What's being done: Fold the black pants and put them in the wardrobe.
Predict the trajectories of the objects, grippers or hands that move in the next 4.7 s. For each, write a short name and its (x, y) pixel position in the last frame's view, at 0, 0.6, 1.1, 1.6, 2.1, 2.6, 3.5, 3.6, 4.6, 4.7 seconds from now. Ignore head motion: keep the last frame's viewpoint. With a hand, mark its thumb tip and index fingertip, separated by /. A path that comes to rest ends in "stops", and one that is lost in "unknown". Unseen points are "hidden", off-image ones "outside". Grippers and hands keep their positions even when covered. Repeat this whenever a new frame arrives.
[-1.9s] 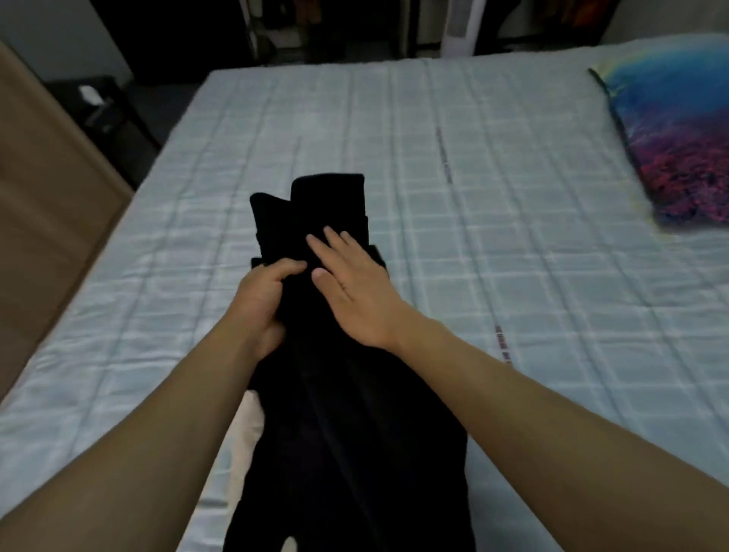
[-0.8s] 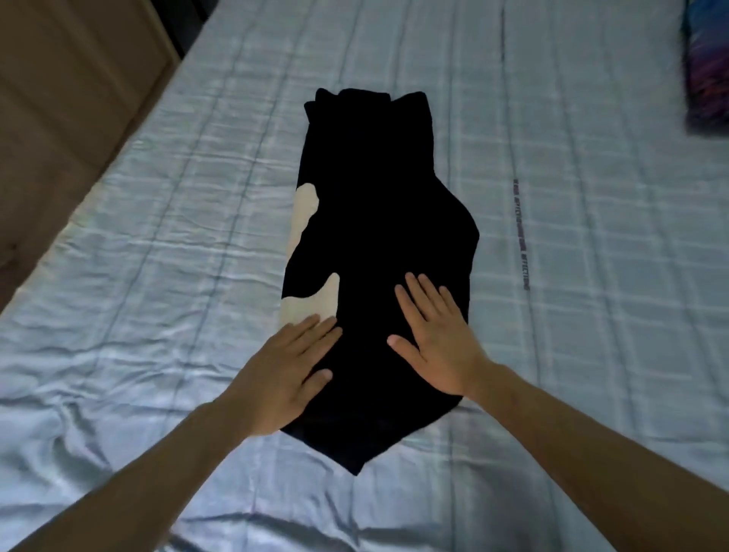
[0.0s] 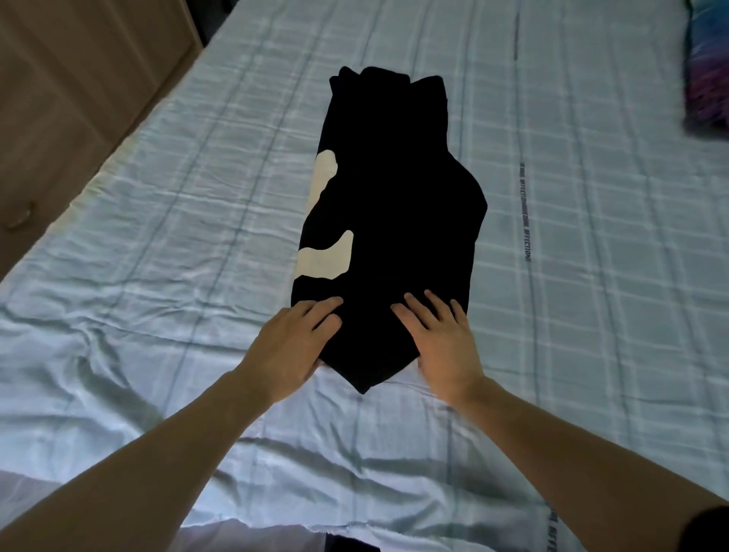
black pants: (390, 228) (417, 312) (404, 206) (394, 196) (388, 230) (396, 211) (447, 89) outside hidden hidden
left hand: (310, 372)/(326, 332) (317, 456)/(350, 401) (335, 141)/(335, 98) (374, 171)/(372, 152) (376, 214)/(377, 181) (380, 300)/(381, 235) (323, 98)/(371, 30) outside unknown
right hand: (427, 354)/(399, 305) (495, 460)/(446, 430) (476, 174)/(475, 169) (423, 162)/(446, 131) (393, 204)/(406, 179) (396, 293)/(409, 233) (525, 119)/outside outside unknown

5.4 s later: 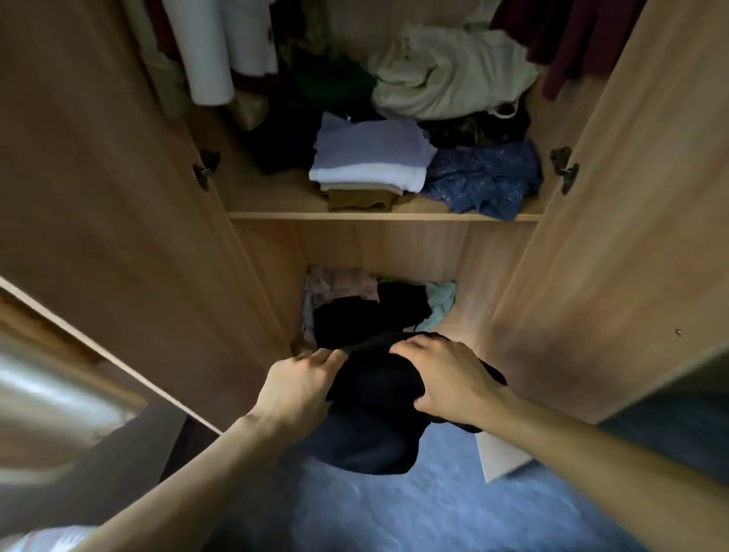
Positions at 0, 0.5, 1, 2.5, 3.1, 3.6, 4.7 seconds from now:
black pants: (376, 396) (389, 325) (407, 331) (417, 333) (416, 332) (411, 326) (423, 342)
left hand: (331, 400)/(343, 362) (355, 321)/(369, 302) (392, 325)/(400, 310) (397, 365)/(406, 347) (394, 359)/(410, 345) (404, 343)/(404, 331) (389, 297)/(389, 277)
right hand: (418, 397)/(392, 348) (417, 334)/(400, 303) (428, 333)/(420, 310) (426, 368)/(429, 344) (432, 361)/(431, 339) (423, 349)/(429, 335) (440, 319)/(458, 281)

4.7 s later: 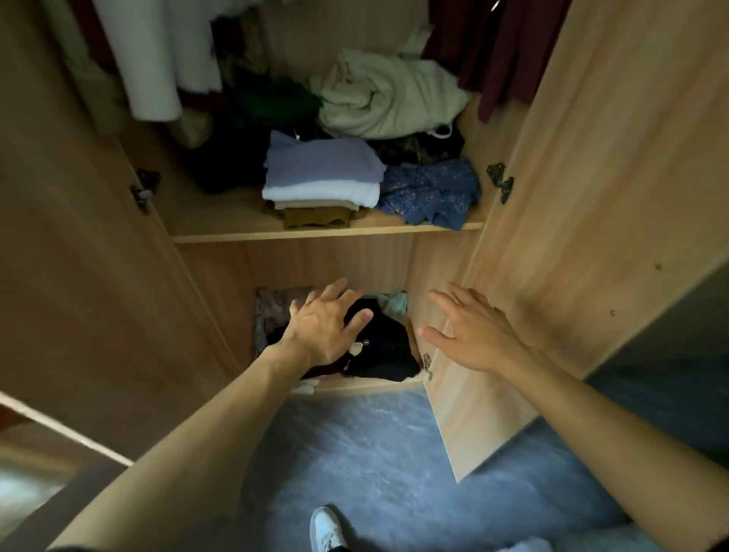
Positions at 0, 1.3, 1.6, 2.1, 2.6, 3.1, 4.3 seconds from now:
wooden wardrobe door: (604, 205) (604, 205) (604, 205) outside (698, 82) (585, 11) outside
left hand: (369, 309)/(363, 290) (648, 320)/(606, 275) (686, 241)/(664, 195) (708, 266)/(716, 199) (653, 251)/(677, 186) (463, 216)/(482, 156) (326, 136)/(330, 88)
right hand: (419, 325)/(429, 287) outside outside outside (674, 227)/(721, 146) (485, 186)/(549, 42) (363, 102)/outside

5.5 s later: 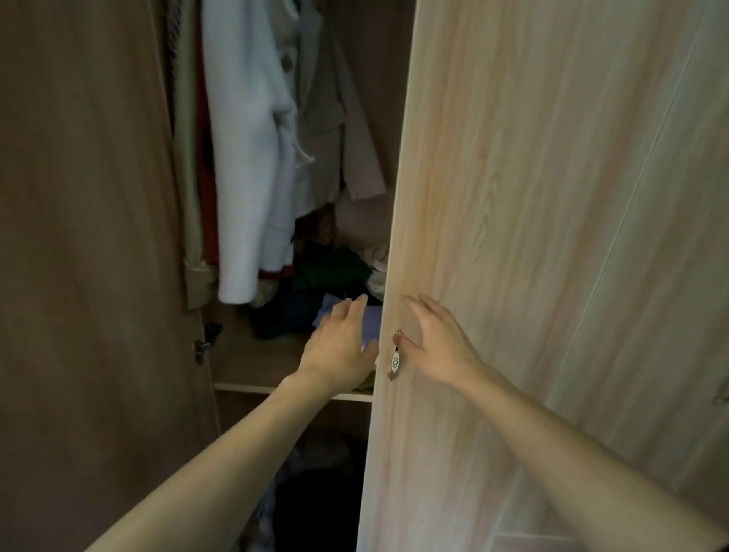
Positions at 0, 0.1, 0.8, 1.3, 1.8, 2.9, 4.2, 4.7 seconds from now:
wooden wardrobe door: (507, 239) (507, 239) (507, 239) (507, 239) (507, 239) (507, 239) (491, 220) (500, 204)
wooden wardrobe door: (85, 262) (85, 262) (85, 262) (15, 223) (64, 241) (273, 212) (278, 202) (268, 188)
left hand: (376, 338)/(363, 291) (370, 346)/(360, 300) (135, 432)/(95, 366) outside outside (351, 335)/(346, 265) (362, 292)/(364, 241) (372, 272)/(367, 236)
right hand: (396, 334)/(408, 292) (393, 335)/(402, 295) (183, 466)/(207, 363) outside (77, 454)/(112, 358) (347, 331)/(367, 294) (378, 284)/(427, 227) (409, 280)/(430, 230)

